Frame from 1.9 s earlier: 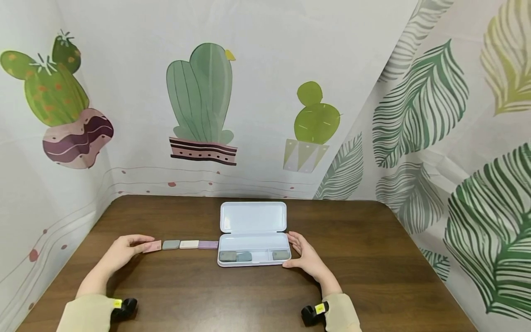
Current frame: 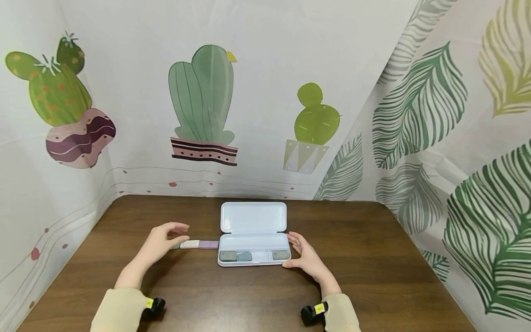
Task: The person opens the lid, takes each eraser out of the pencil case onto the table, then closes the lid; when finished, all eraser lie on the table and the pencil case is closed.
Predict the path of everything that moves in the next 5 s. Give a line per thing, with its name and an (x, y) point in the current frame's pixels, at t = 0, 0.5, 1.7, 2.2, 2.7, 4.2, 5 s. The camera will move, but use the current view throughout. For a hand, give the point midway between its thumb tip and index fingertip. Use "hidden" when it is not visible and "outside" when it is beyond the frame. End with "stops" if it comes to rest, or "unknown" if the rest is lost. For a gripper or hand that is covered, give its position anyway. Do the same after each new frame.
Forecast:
left hand: (188, 233) (216, 245) (230, 259) stops

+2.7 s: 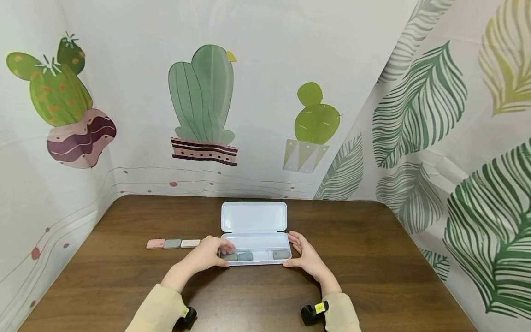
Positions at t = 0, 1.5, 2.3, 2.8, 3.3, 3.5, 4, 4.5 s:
gray eraser: (229, 256) (229, 257) (231, 257) (231, 257) (230, 250) (223, 245) (207, 253) (208, 258)
left hand: (232, 259) (233, 262) (234, 258) (235, 259) (233, 250) (227, 245) (212, 251) (214, 256)

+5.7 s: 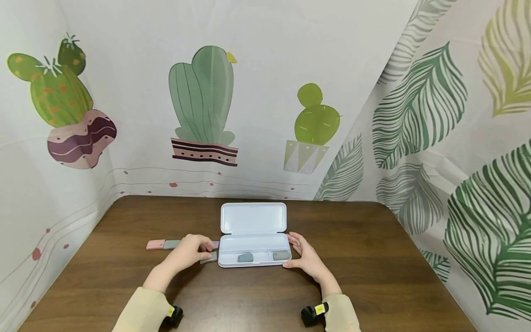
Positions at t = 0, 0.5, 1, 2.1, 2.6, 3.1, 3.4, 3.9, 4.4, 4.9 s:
blue eraser: (245, 257) (245, 257) (245, 257) (246, 258) (248, 258) (248, 258) (248, 258) (247, 257) (231, 253) (203, 253)
left hand: (213, 253) (227, 251) (241, 258) (246, 261) (247, 258) (248, 257) (248, 258) (248, 256) (231, 251) (202, 251)

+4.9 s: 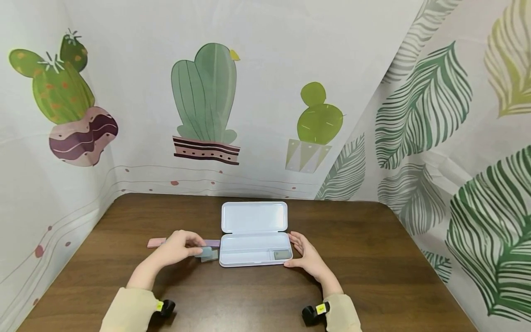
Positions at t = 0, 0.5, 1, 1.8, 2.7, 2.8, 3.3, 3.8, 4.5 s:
blue eraser: (204, 252) (190, 257) stops
left hand: (204, 250) (190, 255) (193, 255) (193, 253) (231, 241) (239, 242) (272, 251) (286, 256) (285, 257)

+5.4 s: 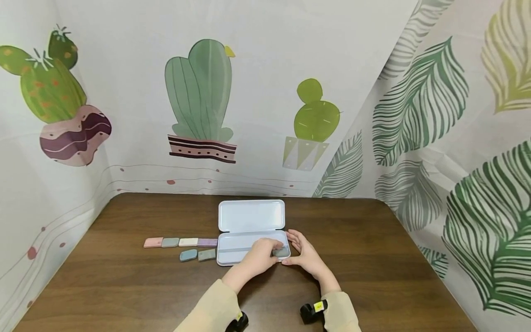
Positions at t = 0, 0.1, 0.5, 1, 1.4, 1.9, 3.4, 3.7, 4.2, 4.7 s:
gray eraser: (281, 251) (281, 252) (282, 251) (283, 252) (283, 251) (283, 251) (205, 236) (190, 242) (170, 251) (169, 256)
left hand: (282, 254) (282, 253) (282, 251) (284, 252) (284, 253) (284, 252) (205, 234) (192, 240) (172, 251) (172, 254)

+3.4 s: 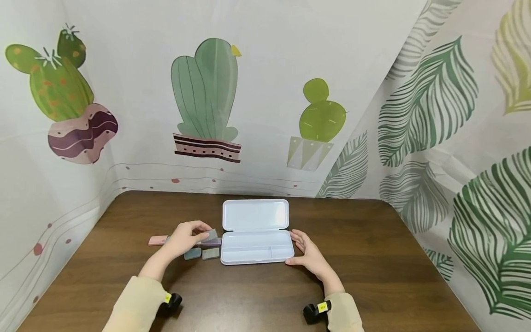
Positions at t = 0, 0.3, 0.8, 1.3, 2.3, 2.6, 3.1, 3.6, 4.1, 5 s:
gray eraser: (209, 235) (194, 240) (175, 249) (174, 254) stops
left hand: (210, 233) (196, 238) (176, 250) (176, 253) (177, 251) (177, 251) (185, 236) (201, 216) (220, 209) (225, 212)

